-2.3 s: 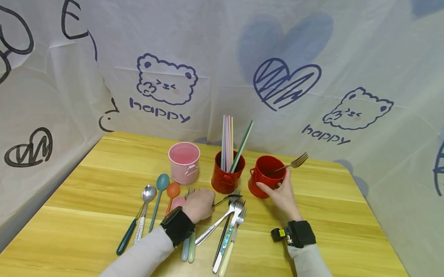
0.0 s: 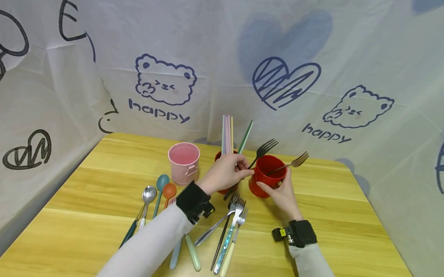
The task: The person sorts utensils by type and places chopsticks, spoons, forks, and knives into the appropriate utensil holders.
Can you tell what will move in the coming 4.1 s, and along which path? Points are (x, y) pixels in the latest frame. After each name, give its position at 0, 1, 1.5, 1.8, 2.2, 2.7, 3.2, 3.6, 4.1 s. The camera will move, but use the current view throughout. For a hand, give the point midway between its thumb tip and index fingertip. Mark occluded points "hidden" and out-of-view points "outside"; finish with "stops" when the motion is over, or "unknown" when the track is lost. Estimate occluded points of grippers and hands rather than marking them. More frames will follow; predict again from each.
black fork: (250, 168) (271, 144) (276, 144) (275, 157) (283, 169) stops
left hand: (247, 171) (270, 147) (275, 147) (272, 157) (264, 159) (247, 164) (216, 180) (193, 204) (189, 226)

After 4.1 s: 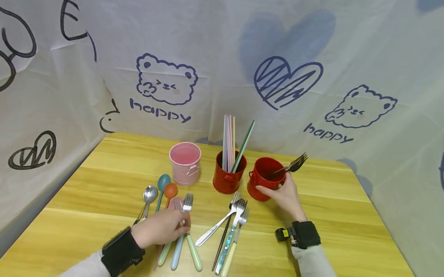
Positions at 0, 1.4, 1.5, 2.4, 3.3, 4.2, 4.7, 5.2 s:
fork with pale green handle: (189, 238) (194, 233) (194, 233) (191, 228) (195, 222) (226, 195) (257, 167) (272, 154)
left hand: (190, 226) (196, 224) (196, 223) (194, 218) (198, 209) (228, 190) (259, 163) (272, 152)

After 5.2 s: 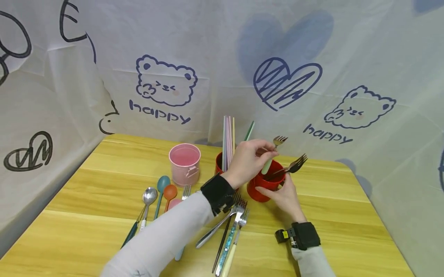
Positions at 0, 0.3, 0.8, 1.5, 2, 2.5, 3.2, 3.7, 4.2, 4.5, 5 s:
fork with pale green handle: (272, 155) (275, 161) (278, 169) stops
fork with light blue handle: (180, 253) (180, 253) (180, 253) (180, 253) (180, 253) (180, 253) (188, 225) (190, 225) (190, 224) (190, 224) (192, 221)
left hand: (272, 152) (275, 159) (264, 167) (239, 170) (206, 180) (193, 203) (193, 214) (193, 215) (194, 216) (193, 217) (196, 213)

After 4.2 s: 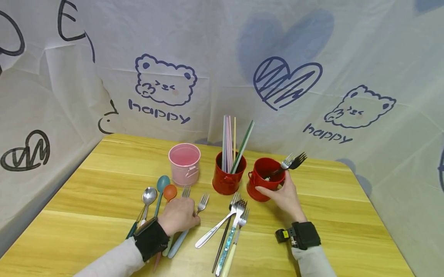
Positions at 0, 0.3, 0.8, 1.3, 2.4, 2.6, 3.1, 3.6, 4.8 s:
fork with light blue handle: (189, 226) (190, 226) (191, 223) (197, 210) (222, 190) (233, 181) (260, 152) (270, 156) (282, 178)
left hand: (194, 216) (193, 216) (195, 213) (202, 199) (223, 184) (233, 176) (259, 149) (271, 154) (247, 172)

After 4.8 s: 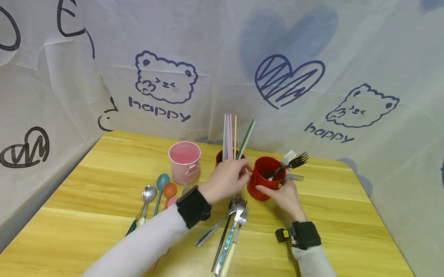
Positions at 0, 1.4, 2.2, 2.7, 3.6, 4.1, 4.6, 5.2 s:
fork with pale green handle: (185, 191) (175, 221) (178, 223) (185, 223) (191, 216) (204, 207) (226, 191) (248, 162)
left hand: (247, 171) (180, 208) (185, 214) (187, 214) (197, 207) (209, 200) (228, 186) (250, 161)

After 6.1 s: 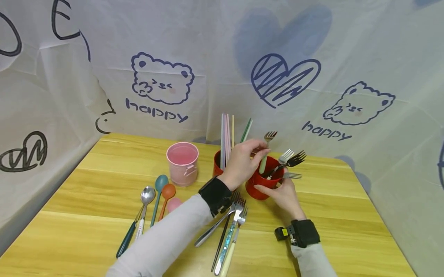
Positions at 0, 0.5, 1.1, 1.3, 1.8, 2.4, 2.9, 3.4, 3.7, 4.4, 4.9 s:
fork with pale green handle: (266, 152) (279, 172) stops
left hand: (265, 150) (260, 161) (247, 175) (240, 182) (224, 195) (229, 219) (232, 222) (232, 222) (232, 224) (230, 222) (234, 219)

